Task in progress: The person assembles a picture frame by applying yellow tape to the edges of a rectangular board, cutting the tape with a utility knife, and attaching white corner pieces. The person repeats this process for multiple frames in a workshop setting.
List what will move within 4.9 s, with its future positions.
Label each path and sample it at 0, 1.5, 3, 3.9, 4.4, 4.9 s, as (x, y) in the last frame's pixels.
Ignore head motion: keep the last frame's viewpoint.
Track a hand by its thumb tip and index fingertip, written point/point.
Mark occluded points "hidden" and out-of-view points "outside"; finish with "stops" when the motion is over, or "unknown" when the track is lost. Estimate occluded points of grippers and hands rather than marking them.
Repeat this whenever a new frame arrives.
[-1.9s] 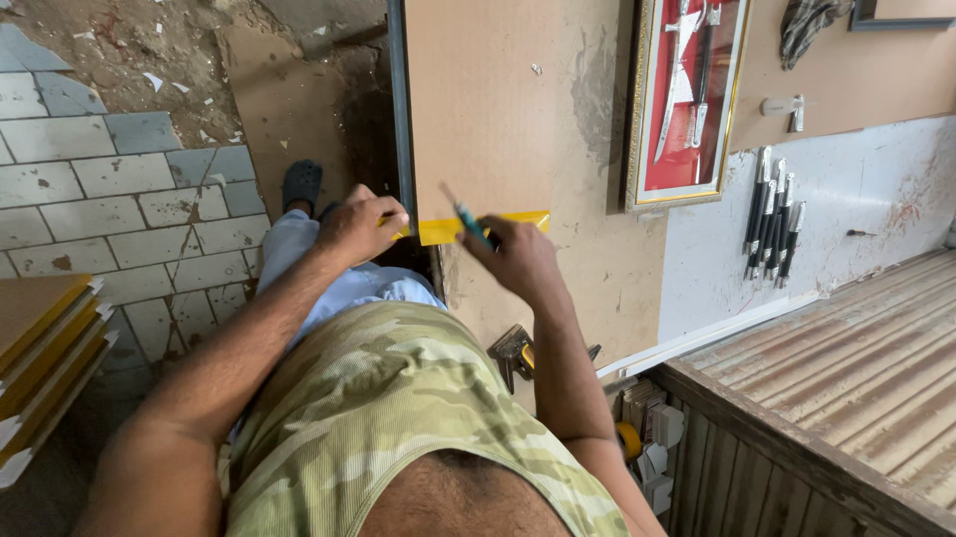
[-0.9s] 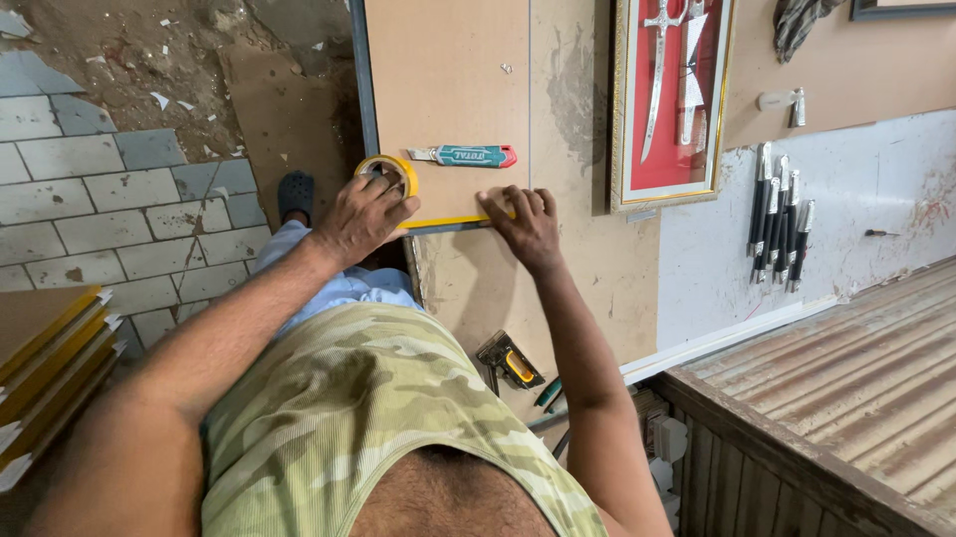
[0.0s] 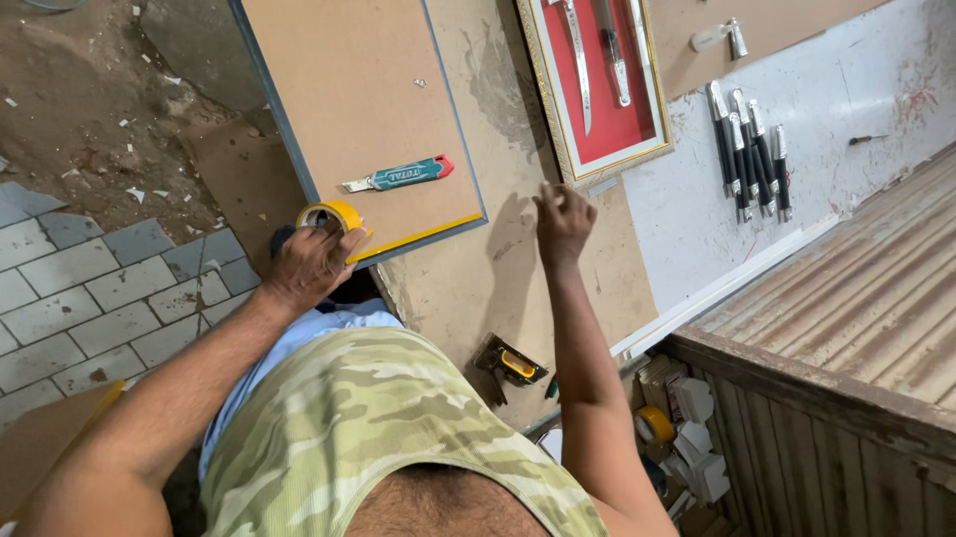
yellow tape roll: (329, 228) outside outside outside outside outside
left hand: (349, 263)/(362, 229) outside outside outside outside outside
right hand: (532, 198)/(537, 185) (437, 249)/(447, 251) (417, 289)/(420, 289) (434, 266)/(435, 269) (432, 263)/(432, 269) (311, 136)/(348, 126)

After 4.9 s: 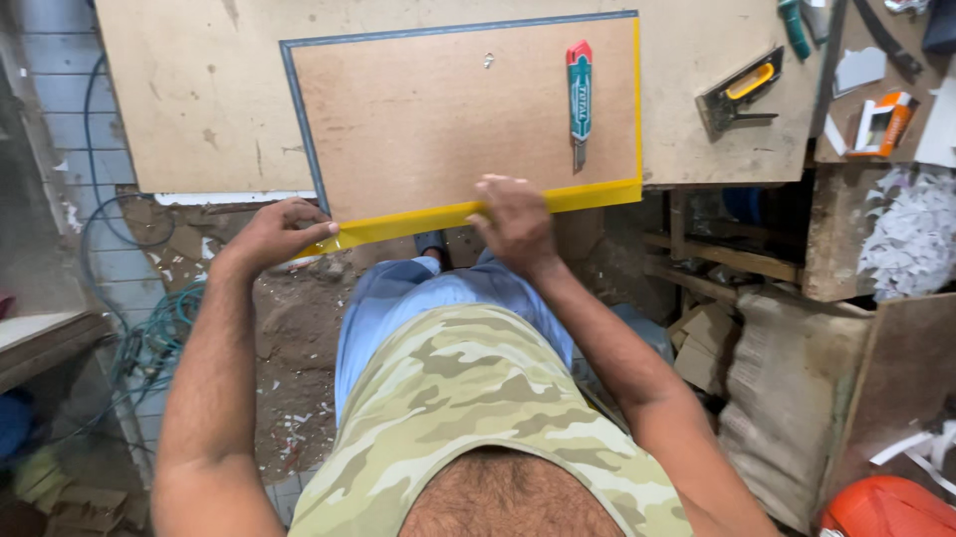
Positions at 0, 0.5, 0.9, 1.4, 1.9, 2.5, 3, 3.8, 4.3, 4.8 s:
yellow tape roll: (309, 246) (313, 250) (321, 244) (326, 243) (335, 235) (324, 237) (325, 180) (346, 160) (345, 166) (319, 164)
teal and red utility knife: (580, 100) (580, 100) (580, 100) (406, 197) (359, 257) (403, 162) (391, 128) stops
left hand: (333, 233)/(323, 226) (338, 232)/(330, 231) (344, 233)/(334, 230) (344, 226)/(339, 220) (345, 221)/(343, 213) (336, 222)/(334, 211) (369, 200)/(329, 171) (379, 191)/(374, 170) (387, 199)/(371, 163) (369, 191)/(336, 155)
right hand: (474, 219)/(484, 185) (475, 258)/(488, 199) (648, 147)/(667, 115) (411, 206)/(421, 196) (356, 251)/(380, 253) (417, 172)/(438, 145) (409, 201)/(392, 182) (627, 181)/(620, 161) (435, 195)/(415, 177) (546, 165)/(518, 156)

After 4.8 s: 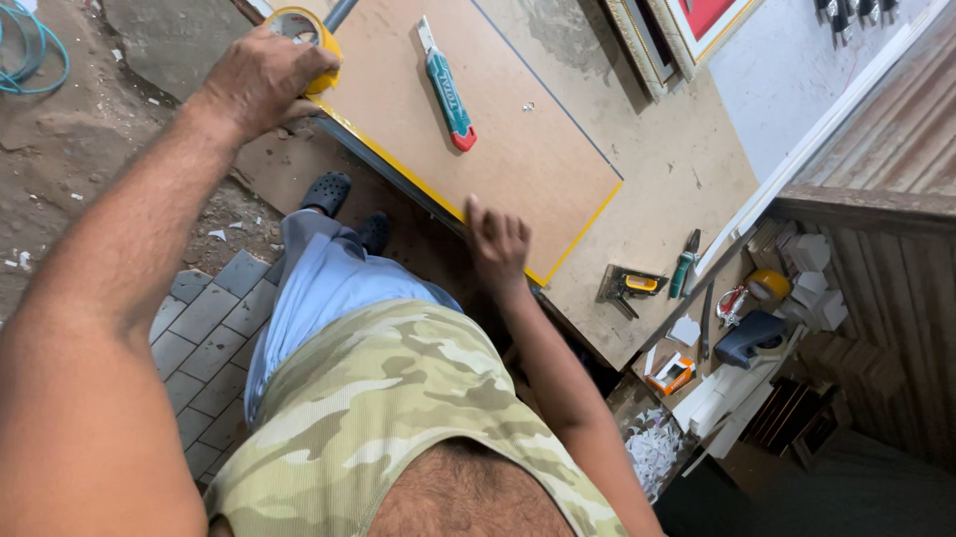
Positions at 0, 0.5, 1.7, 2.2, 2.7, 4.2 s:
yellow tape roll: (300, 48) (310, 62) (296, 189) (340, 185) (335, 200) (349, 178)
left hand: (323, 113)/(329, 59) (313, 97)/(336, 75) (306, 185)/(295, 160) (355, 185)/(332, 144) (356, 202)/(340, 191) (369, 174)/(353, 171)
right hand: (483, 222)/(474, 200) (553, 299)/(565, 282) (341, 149)/(337, 127) (381, 151)/(394, 149) (458, 48)/(464, 43) (366, 169)/(400, 90)

